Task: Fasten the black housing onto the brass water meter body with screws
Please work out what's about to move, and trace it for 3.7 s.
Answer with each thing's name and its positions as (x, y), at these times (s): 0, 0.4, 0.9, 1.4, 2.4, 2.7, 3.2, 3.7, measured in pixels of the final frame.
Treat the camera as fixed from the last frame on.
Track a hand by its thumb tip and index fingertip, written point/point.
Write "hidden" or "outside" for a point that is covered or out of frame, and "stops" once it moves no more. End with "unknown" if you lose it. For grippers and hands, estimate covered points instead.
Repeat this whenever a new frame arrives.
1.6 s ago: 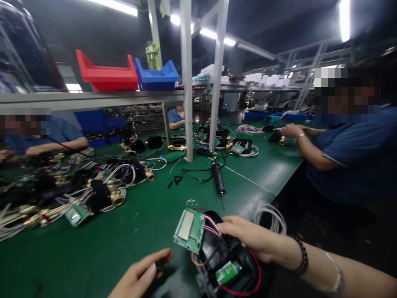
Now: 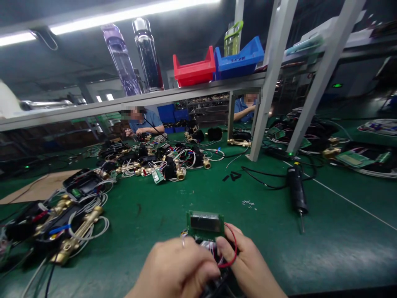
brass water meter with black housing and wired circuit board: (208, 258) (205, 258) (207, 255) (207, 259) (217, 257) (220, 259) (214, 256) (213, 249)
left hand: (219, 243)/(213, 257) (201, 197)/(200, 208) (205, 272)/(189, 223) (199, 275)/(196, 251) (214, 260)/(218, 267) (213, 272)/(210, 250) (222, 290)/(222, 244) (209, 258)/(211, 246)
right hand: (214, 237)/(203, 229) (221, 241)/(206, 238) (224, 234)/(210, 234) (218, 225)/(214, 243) (220, 203)/(213, 214) (223, 204)/(215, 215) (220, 208)/(214, 219) (234, 206)/(224, 202)

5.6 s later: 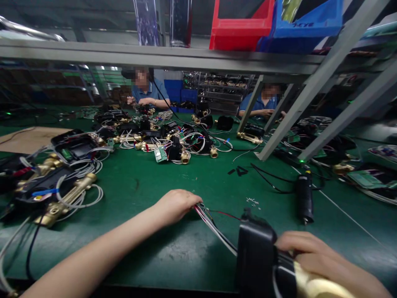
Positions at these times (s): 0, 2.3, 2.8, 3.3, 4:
brass water meter with black housing and wired circuit board: (268, 265) (224, 244) stops
left hand: (194, 208)/(201, 206) (211, 271)/(206, 225) (212, 285)/(210, 228) (210, 277)/(205, 225) (220, 277)/(207, 225)
right hand: (289, 273)/(286, 264) (225, 270)/(216, 269) unknown

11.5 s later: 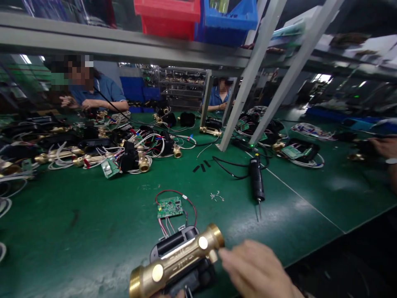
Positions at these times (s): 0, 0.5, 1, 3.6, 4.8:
black electric screwdriver: (256, 179) (275, 175) (222, 282) (240, 186) (240, 186)
right hand: (226, 248)/(219, 248) (272, 152)/(262, 158) (251, 280)/(248, 224) (223, 194)/(227, 197) (251, 205)/(248, 201)

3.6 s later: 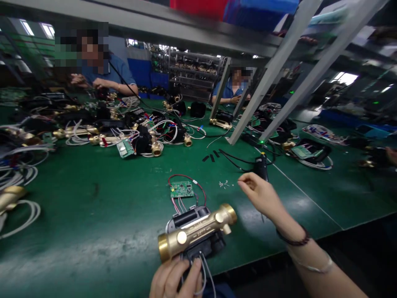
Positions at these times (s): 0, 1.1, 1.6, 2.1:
black electric screwdriver: (261, 169) (261, 169) (284, 179) hidden
left hand: (196, 267)/(200, 261) (194, 278)/(200, 271) unknown
right hand: (235, 181)/(237, 184) (263, 193)/(259, 189) (276, 160)/(267, 169) outside/(325, 229)

